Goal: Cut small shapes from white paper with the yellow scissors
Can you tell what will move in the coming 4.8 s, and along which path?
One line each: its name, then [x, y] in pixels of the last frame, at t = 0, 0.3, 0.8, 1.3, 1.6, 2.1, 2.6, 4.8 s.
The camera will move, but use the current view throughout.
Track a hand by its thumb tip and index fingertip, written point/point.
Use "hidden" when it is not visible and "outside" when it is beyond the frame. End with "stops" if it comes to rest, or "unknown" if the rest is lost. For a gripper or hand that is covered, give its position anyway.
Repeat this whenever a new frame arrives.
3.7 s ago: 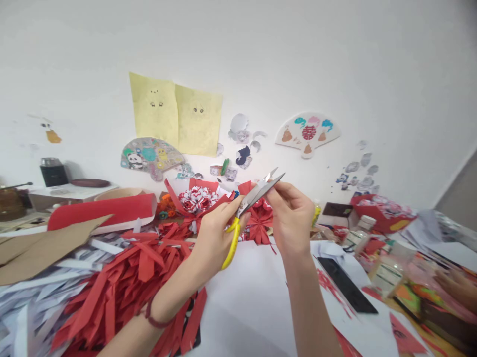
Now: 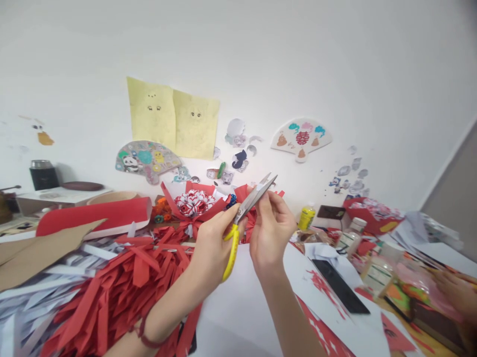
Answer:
yellow and red handled scissors: [239, 215] [239, 215] [239, 215] [239, 216] [224, 212] [206, 200] [205, 198] hidden
tiny white paper scrap: [260, 186] [260, 186] [260, 187] [260, 189] [256, 189] [238, 208] [233, 214] hidden
left hand: [244, 223]/[248, 205] [244, 222]/[249, 206] [243, 222]/[246, 212] [246, 223]/[248, 214] [238, 212]/[236, 204] [229, 203]/[223, 192] [233, 213]/[225, 189] unknown
right hand: [264, 193]/[264, 192] [264, 194]/[263, 193] [262, 194]/[263, 193] [260, 195]/[261, 194] [258, 191]/[257, 191] [241, 208]/[242, 208] [236, 214]/[237, 215] outside

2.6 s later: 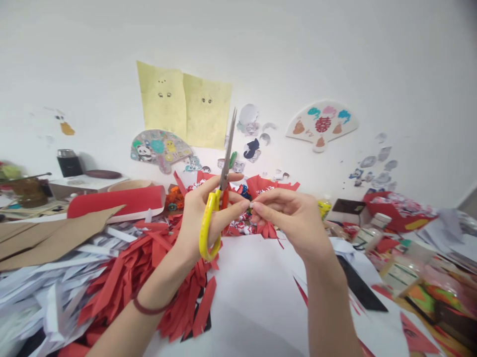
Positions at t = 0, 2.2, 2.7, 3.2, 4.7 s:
yellow and red handled scissors: [221, 186] hidden hidden [245, 179] outside
right hand: [255, 205]/[255, 206] outside/[377, 356] outside outside unknown

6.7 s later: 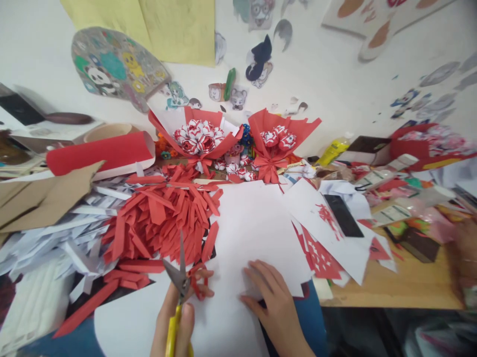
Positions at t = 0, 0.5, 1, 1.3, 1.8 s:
yellow and red handled scissors: [183, 294] [202, 304] [197, 293] [190, 290] [174, 294]
left hand: [189, 298]/[195, 274] [217, 298]/[213, 286] [212, 290]/[210, 283] [207, 286]/[205, 280] [185, 287]/[190, 285]
right hand: [245, 294]/[246, 271] [265, 256]/[267, 238] [276, 254]/[273, 245] [288, 252]/[288, 243] [284, 249]/[298, 238]

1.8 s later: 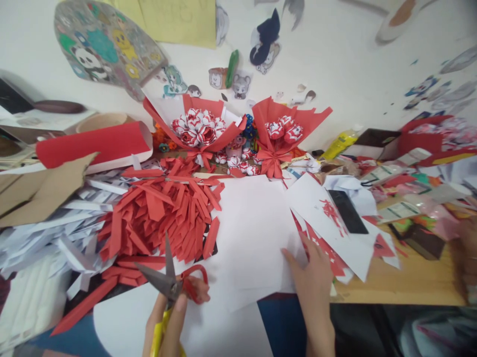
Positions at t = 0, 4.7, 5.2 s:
yellow and red handled scissors: [174, 295] [137, 323] [134, 334]
notched white paper sheet: [257, 233] [318, 245] [325, 246]
left hand: [186, 288]/[191, 284] [153, 320]/[165, 294] unknown
right hand: [288, 247]/[302, 234] [373, 290]/[372, 281] [363, 316]/[359, 290]

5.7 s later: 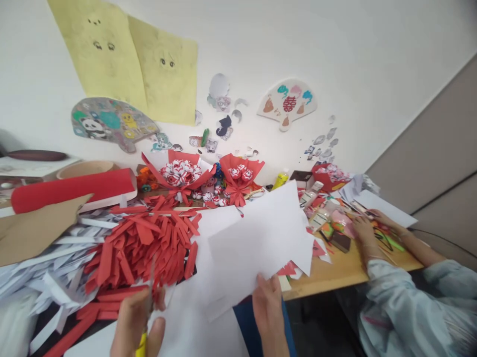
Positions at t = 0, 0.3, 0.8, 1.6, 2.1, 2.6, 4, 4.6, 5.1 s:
yellow and red handled scissors: [148, 312] [175, 299] [186, 279] [220, 302] [206, 294] [201, 303] [159, 296] [195, 339] [199, 312]
notched white paper sheet: [259, 243] [268, 242] [289, 241] [253, 238] [248, 243] [226, 244] [215, 255] [234, 230] [242, 231]
left hand: [166, 306]/[157, 294] [188, 295]/[172, 288] [196, 277]/[182, 275] [227, 299]/[215, 287] [218, 286]/[206, 284] [215, 293]/[201, 292] [172, 296]/[148, 282] [198, 343]/[192, 323] [210, 316]/[200, 313]
right hand: [260, 272]/[268, 255] [265, 270]/[271, 254] [270, 273]/[274, 261] [248, 273]/[253, 257] [245, 258]/[243, 245] [233, 260]/[228, 253] [258, 264]/[257, 267] [256, 263]/[261, 245] [247, 283]/[252, 264]

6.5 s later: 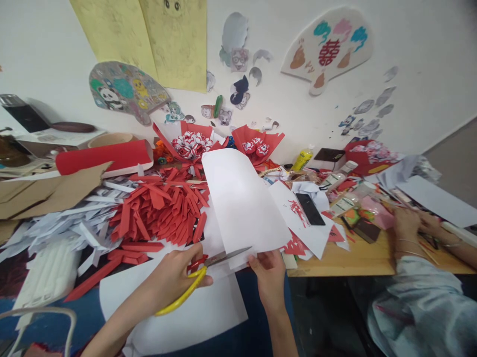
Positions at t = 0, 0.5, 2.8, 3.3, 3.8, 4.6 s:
yellow and red handled scissors: [203, 268] [204, 271] hidden [233, 299] [233, 298] [228, 302]
notched white paper sheet: [243, 204] [254, 207] [259, 231] [258, 235] [257, 235] [253, 232]
right hand: [249, 254]/[259, 238] [251, 254]/[257, 246] [253, 252]/[248, 268] [251, 259]/[246, 270] [251, 261]/[246, 273] [249, 259]/[245, 276]

